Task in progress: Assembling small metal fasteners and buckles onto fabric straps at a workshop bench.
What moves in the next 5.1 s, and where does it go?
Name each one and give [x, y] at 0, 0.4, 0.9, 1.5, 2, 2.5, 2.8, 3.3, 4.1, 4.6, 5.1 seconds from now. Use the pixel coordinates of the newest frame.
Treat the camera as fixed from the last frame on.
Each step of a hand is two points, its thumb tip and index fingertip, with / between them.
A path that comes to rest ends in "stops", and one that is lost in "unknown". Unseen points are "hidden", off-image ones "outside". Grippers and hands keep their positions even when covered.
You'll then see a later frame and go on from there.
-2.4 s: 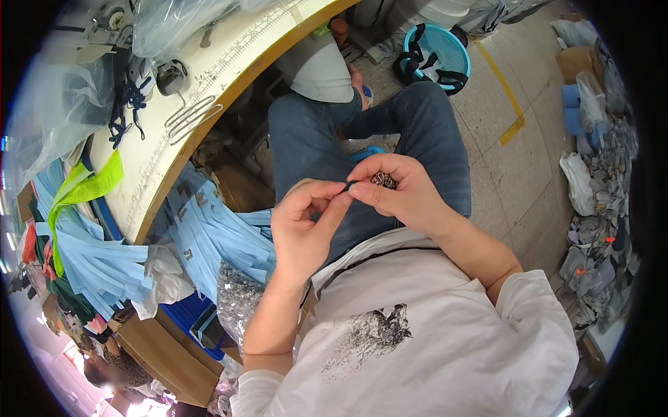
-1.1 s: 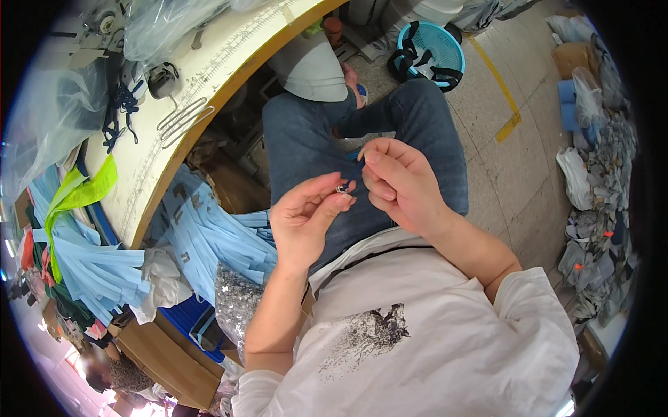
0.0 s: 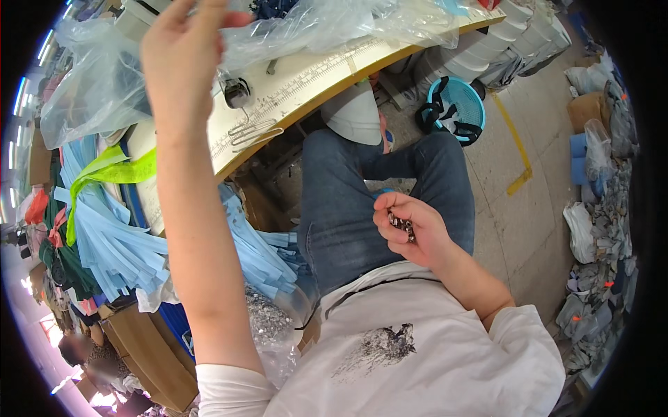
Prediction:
handful of small metal fasteners: [402, 225] [402, 237] [411, 235] [407, 239] [404, 235] [400, 235] [400, 235] hidden hidden [401, 210] [404, 210]
short navy fabric strap: hidden [189, 120] [172, 147] [266, 184] [356, 219] [367, 219] [366, 219] [363, 217] [372, 214] stops
small silver metal fastener: hidden hidden [386, 214] [382, 217] [376, 213] [373, 213] [371, 213] [366, 215] hidden hidden hidden
left hand: outside [193, 125]/[178, 127] [173, 162]/[172, 148] [331, 215]/[332, 208] [353, 225]/[354, 214] [360, 227]/[357, 224] [359, 226]/[357, 222] [363, 224]/[358, 214] [364, 232]/[363, 217] stops
right hand: [397, 201]/[385, 206] [385, 209]/[373, 218] [394, 206]/[382, 211] [391, 211]/[376, 213] [387, 207]/[379, 213] [383, 209]/[376, 217] [380, 209]/[373, 215] [378, 213]/[366, 218] [387, 202]/[381, 213] [384, 206]/[378, 212] [385, 211]/[379, 213]

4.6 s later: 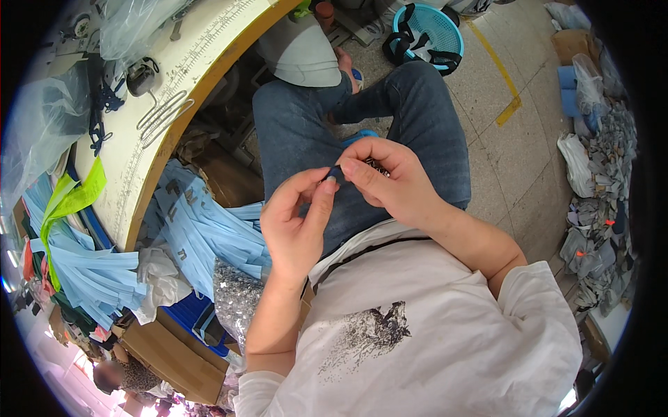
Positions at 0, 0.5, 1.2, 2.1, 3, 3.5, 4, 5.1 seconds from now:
handful of small metal fasteners: [374, 165] [377, 164] [382, 166] [390, 182] [373, 179] [371, 192] [371, 196] [387, 196]
short navy fabric strap: hidden hidden hidden hidden hidden hidden [92, 138] [331, 185]
left hand: [328, 186]/[324, 172] [331, 191]/[327, 178] [333, 188]/[328, 176] [323, 193]/[326, 174] [74, 70]/[96, 41] [90, 136]/[85, 129] [105, 142]/[101, 140] [321, 198]/[319, 185]
right hand: [349, 163]/[345, 172] [352, 170]/[346, 173] [350, 174]/[351, 171] [366, 144]/[356, 146] [362, 153]/[350, 159] [348, 164]/[333, 176] [347, 171]/[331, 178] [359, 167]/[347, 172]

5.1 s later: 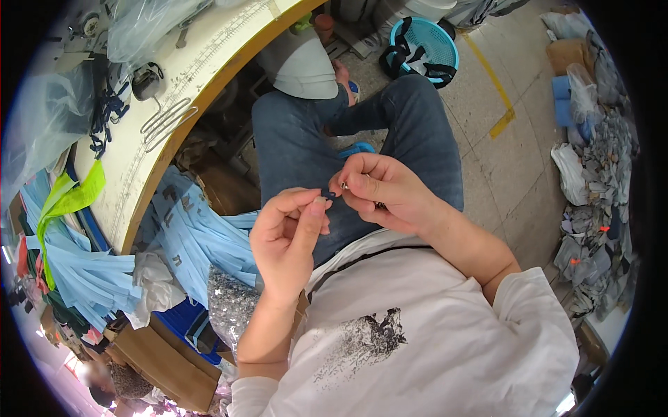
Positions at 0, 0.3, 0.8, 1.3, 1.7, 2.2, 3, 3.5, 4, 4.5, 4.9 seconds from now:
handful of small metal fasteners: [380, 205] [375, 197] [368, 184] [368, 179] [368, 182] [370, 183] [372, 180] [374, 178] [370, 179] [365, 182] [381, 194]
small silver metal fastener: [345, 186] [345, 189] [336, 195] [336, 187] [333, 189] [333, 190] [328, 203] [325, 201] [323, 200] [320, 198] [332, 196]
left hand: [317, 206]/[316, 193] [325, 213]/[319, 200] [330, 210]/[323, 199] [333, 208]/[330, 202] [328, 205]/[323, 201] [330, 205]/[320, 198] [331, 209]/[323, 200] [331, 204]/[323, 190] [331, 206]/[325, 193] [326, 205]/[320, 188] [331, 205]/[327, 187]
right hand: [354, 177]/[342, 182] [357, 176]/[341, 189] [342, 193]/[332, 193] [345, 179]/[334, 185] [340, 188]/[330, 186] [341, 187]/[327, 186] [346, 172]/[337, 180] [346, 173]/[337, 181] [342, 183]/[332, 189] [340, 193]/[334, 190] [352, 171]/[345, 171]

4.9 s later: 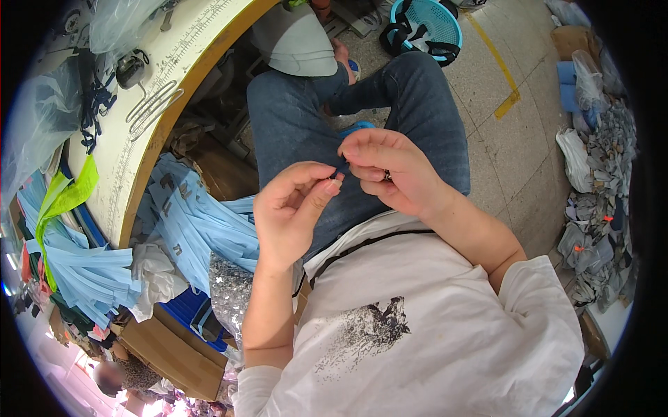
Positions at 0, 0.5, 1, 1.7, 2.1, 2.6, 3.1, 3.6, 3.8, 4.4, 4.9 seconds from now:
handful of small metal fasteners: [386, 175] [386, 159] [385, 143] [383, 158] [372, 171] [376, 186] [382, 191] stops
short navy fabric strap: hidden hidden hidden hidden hidden [101, 116] [77, 170] [310, 182] [319, 185] [325, 179] [328, 183]
left hand: [333, 187]/[328, 168] [330, 182]/[317, 149] [335, 182]/[330, 158] [190, 95]/[182, 81] [97, 117]/[83, 115] [110, 115]/[105, 116] [55, 193]/[59, 177] [297, 189]/[304, 169] [312, 194]/[312, 177] [319, 194]/[312, 176] [321, 197]/[318, 182]
right hand: [354, 150]/[347, 151] [360, 136]/[351, 138] [359, 138]/[352, 137] [370, 122]/[354, 128] [358, 143]/[349, 150] [348, 157]/[333, 168] [353, 160]/[334, 169] [359, 149]/[338, 160] [356, 153]/[335, 160] stops

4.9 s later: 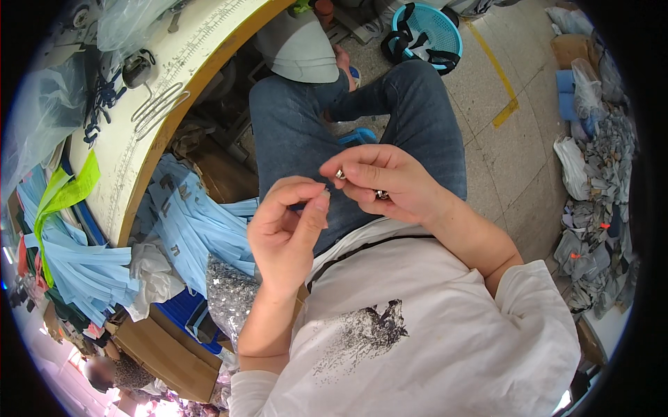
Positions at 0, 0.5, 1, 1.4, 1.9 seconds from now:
handful of small metal fasteners: [381, 194] [370, 168] [374, 171] hidden hidden
short navy fabric strap: [327, 188] [333, 185] [326, 182] [331, 192] [339, 176]
small silver metal fastener: [340, 174] [338, 179] [334, 183] [331, 190] hidden
left hand: [320, 201]/[317, 187] [329, 199]/[325, 188] [330, 197]/[324, 182] [337, 194]/[328, 185] [338, 202]/[328, 183]
right hand: [353, 161]/[333, 171] [348, 172]/[338, 178] [343, 175]/[334, 182] [349, 155]/[344, 171] [351, 155]/[347, 169]

